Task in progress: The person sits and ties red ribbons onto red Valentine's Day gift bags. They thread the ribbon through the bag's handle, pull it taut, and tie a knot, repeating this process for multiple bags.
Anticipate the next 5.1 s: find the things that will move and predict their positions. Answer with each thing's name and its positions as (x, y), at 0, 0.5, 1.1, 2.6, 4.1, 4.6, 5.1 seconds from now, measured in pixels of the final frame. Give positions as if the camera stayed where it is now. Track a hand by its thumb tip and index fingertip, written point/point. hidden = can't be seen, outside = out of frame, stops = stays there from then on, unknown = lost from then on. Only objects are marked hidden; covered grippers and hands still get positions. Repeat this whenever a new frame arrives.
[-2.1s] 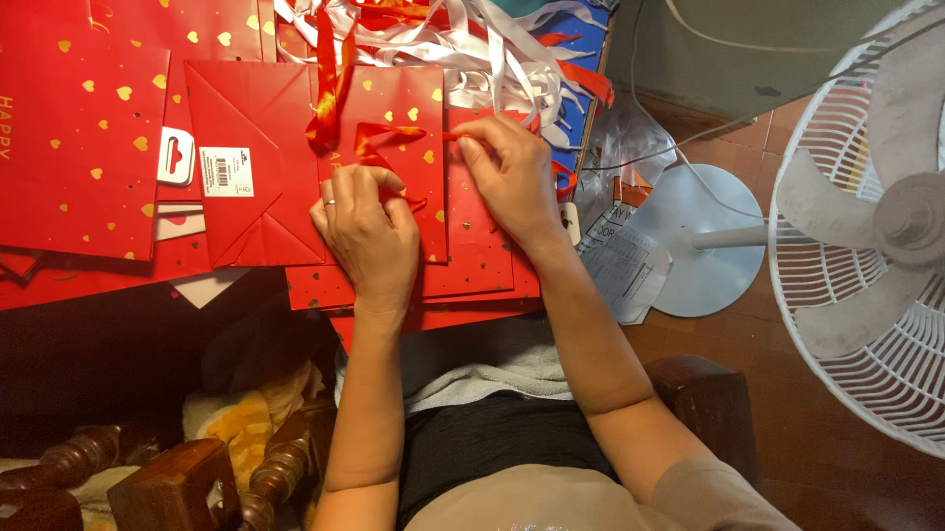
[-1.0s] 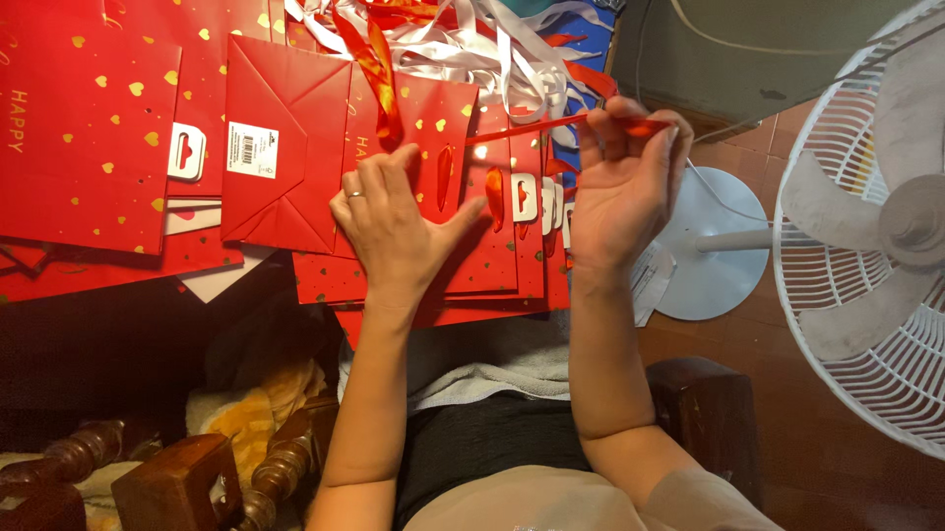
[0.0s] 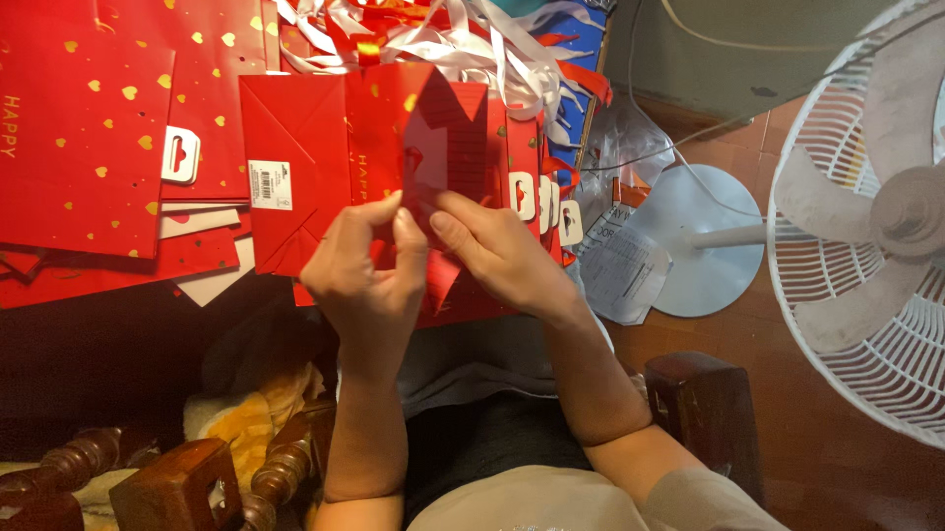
red Valentine's gift bag with gold hearts: (354, 174) (354, 175) (396, 103) (361, 212) (356, 210) (344, 205) (344, 193)
red satin ribbon: (464, 217) (474, 254) (549, 179) hidden (452, 142) stops
red satin ribbon: (366, 49) hidden hidden (450, 160) (564, 233) (587, 219) (575, 167)
left hand: (405, 211)/(400, 199) (414, 217)/(411, 201) (414, 301)/(409, 311) (491, 229)/(457, 172) (466, 241)/(444, 206) (435, 227)/(428, 220) (433, 215)/(426, 207)
right hand: (448, 218)/(434, 213) (506, 201)/(512, 141) (486, 209)/(474, 194) (477, 182)/(464, 165) (734, 249)/(718, 224) (457, 224)/(456, 211) (458, 220)/(463, 210)

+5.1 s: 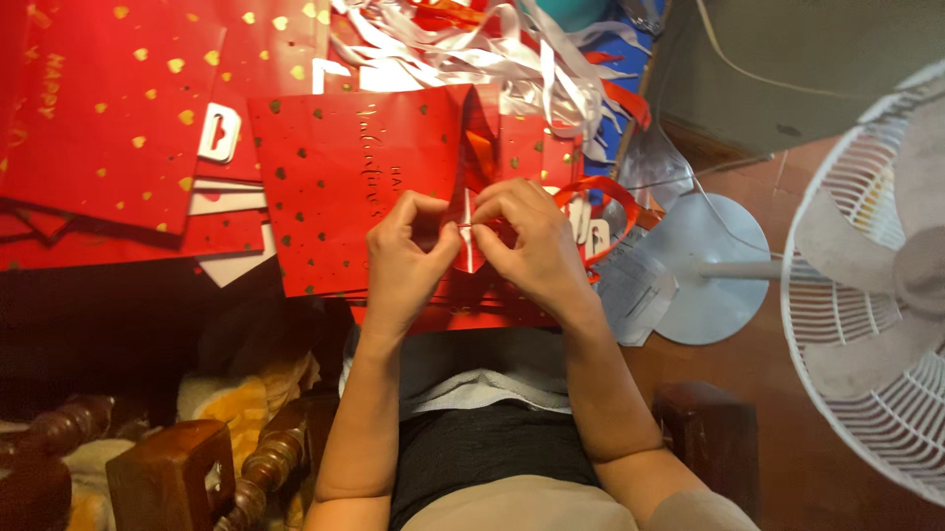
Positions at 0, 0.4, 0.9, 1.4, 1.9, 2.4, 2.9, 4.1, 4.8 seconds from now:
red satin ribbon: (608, 195) (607, 188) (599, 194) (578, 206) (433, 196) (398, 195) (428, 215) (401, 218) (366, 223)
left hand: (453, 221)/(447, 213) (466, 219)/(456, 213) (441, 206)/(442, 204) (464, 218)/(457, 193) (432, 203)/(416, 175) (425, 193)/(423, 191) (383, 187)/(384, 179) (431, 210)/(430, 207) (293, 202)/(294, 200)
right hand: (478, 230)/(484, 220) (478, 222)/(483, 217) (475, 217)/(481, 211) (477, 217)/(485, 211) (476, 219)/(480, 212) (476, 220)/(481, 213) (477, 219)/(482, 213) (487, 233)/(498, 228) (482, 209)/(494, 143)

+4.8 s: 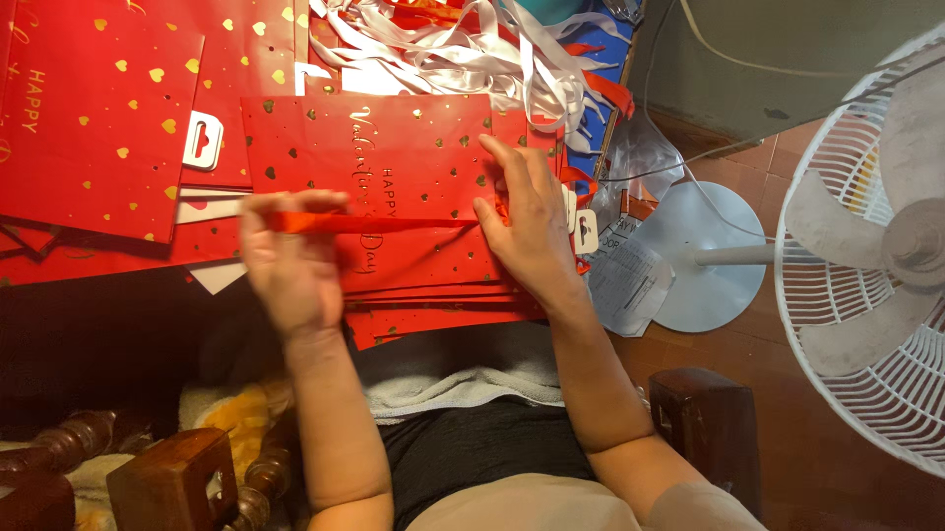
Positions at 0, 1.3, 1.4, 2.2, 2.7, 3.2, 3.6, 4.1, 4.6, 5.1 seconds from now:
red satin ribbon: (362, 224) (428, 260) (434, 260) (436, 256) (438, 257) (435, 253) (433, 245) (443, 163) (441, 166) (455, 183)
left hand: (287, 206)/(288, 204) (413, 193)/(429, 168) (430, 182)/(435, 157) (441, 181)/(435, 184) (443, 177)/(435, 181) (443, 155)/(444, 186) (419, 153)/(425, 186) (363, 159)/(396, 172) (399, 172)/(428, 167) (421, 176)/(457, 168)
right hand: (477, 205)/(485, 137) (473, 202)/(480, 153) (471, 203)/(479, 152) (480, 200)/(488, 148) (476, 203)/(476, 160) (470, 181)/(463, 161) (497, 146)/(496, 148) (564, 131)/(562, 125) (500, 163)/(500, 132) (530, 148)/(532, 126)

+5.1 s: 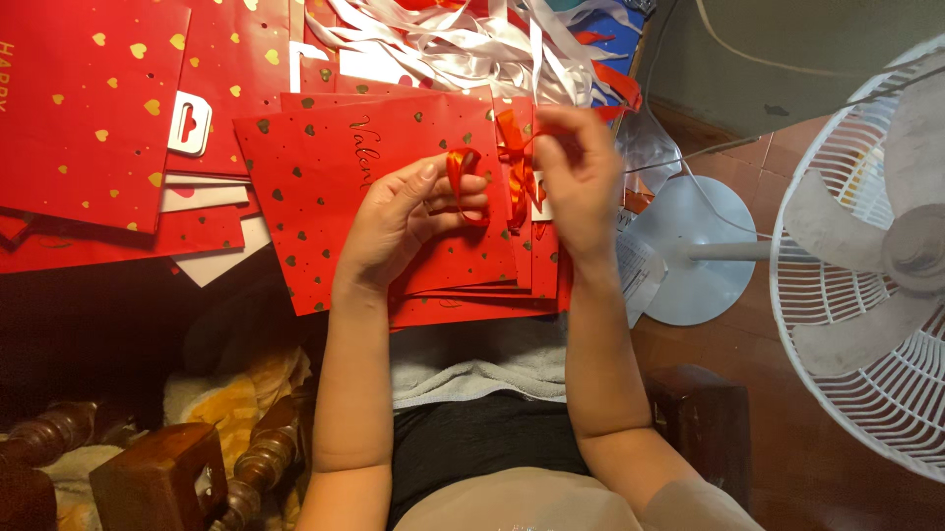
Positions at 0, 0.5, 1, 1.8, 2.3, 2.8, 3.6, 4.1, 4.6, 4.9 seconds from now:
red Valentine's gift bag with gold hearts: (382, 199) (380, 201) (380, 211) (374, 231) (417, 229) (419, 229) (408, 191) (344, 279) stops
red Valentine's gift bag with gold hearts: (62, 112) (62, 112) (62, 112) (62, 112) (62, 112) (62, 112) (62, 112) (35, 103) (159, 115) (389, 136)
red satin ribbon: (517, 184) (517, 184) (529, 197) (487, 184) hidden hidden hidden hidden hidden hidden
red satin ribbon: (461, 174) (509, 148) (500, 144) (463, 186) hidden hidden hidden hidden hidden hidden
left hand: (426, 166)/(463, 157) (459, 172)/(462, 147) (473, 199)/(455, 140) (443, 220)/(440, 160) (484, 296)/(494, 237) (465, 261)/(468, 197) (338, 157)/(314, 114) (185, 171)/(121, 115) (251, 190)/(264, 180) (468, 194)/(459, 170)
right hand: (539, 138)/(542, 116) (571, 121)/(570, 121) (555, 165)/(560, 123) (488, 211)/(474, 192) (464, 293)/(455, 274) (520, 245)/(513, 221) (452, 189)/(446, 146) (444, 195)/(440, 146) (446, 197)/(447, 144) (539, 116)/(551, 58)

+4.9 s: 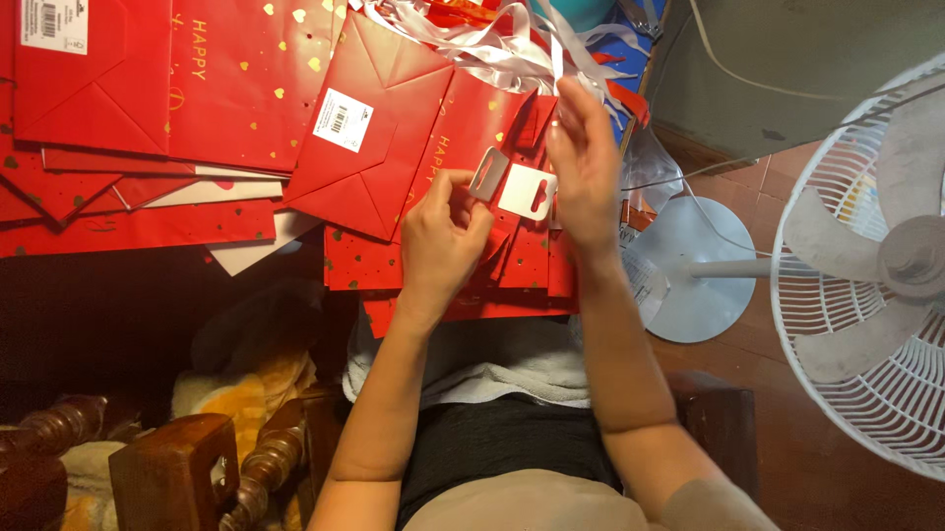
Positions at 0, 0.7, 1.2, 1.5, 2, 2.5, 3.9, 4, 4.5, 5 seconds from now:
red satin ribbon: hidden hidden hidden (447, 120) (446, 159) (458, 235) (530, 230) (533, 231) (588, 285) (591, 285)
left hand: (480, 203)/(473, 180) (487, 204)/(469, 151) (496, 182)/(479, 162) (469, 190)/(475, 160) (442, 202)/(453, 185) (424, 215)/(436, 202) (513, 238)/(488, 202) (514, 242)/(481, 187) (462, 220)/(460, 222) (460, 221)/(457, 222)
right hand: (551, 132)/(563, 79) (488, 124)/(472, 94) (425, 67)/(434, 37) (494, 196)/(476, 169) (518, 277)/(501, 252) (500, 292)/(503, 292) (625, 250)/(616, 238) (615, 242)/(616, 228) (481, 218)/(484, 207) (478, 225)/(482, 221)

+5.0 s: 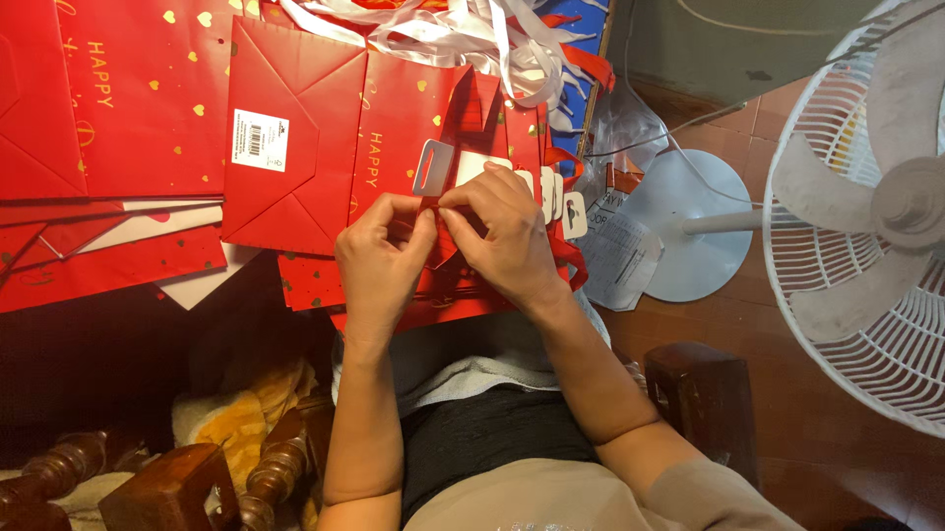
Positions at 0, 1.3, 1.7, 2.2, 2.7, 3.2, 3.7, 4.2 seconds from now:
red Valentine's gift bag with gold hearts: (351, 148) (354, 133) (357, 127) (356, 128) (356, 125) (356, 133) (367, 143) (358, 146)
red satin ribbon: (570, 260) (562, 228) (563, 225) (384, 176) (399, 174) (365, 176) (357, 191) (350, 197)
left hand: (427, 208)/(425, 209) (446, 214)/(437, 176) (430, 190)/(430, 175) (420, 181)/(411, 150) (429, 180)/(426, 169) (408, 177)/(413, 157) (380, 182)/(390, 177) (351, 194)/(367, 187)
right hand: (446, 211)/(449, 206) (453, 197)/(458, 191) (452, 191)/(458, 184) (457, 193)/(457, 172) (462, 188)/(461, 169) (467, 191)/(460, 173) (492, 206)/(488, 203) (476, 216)/(487, 195)

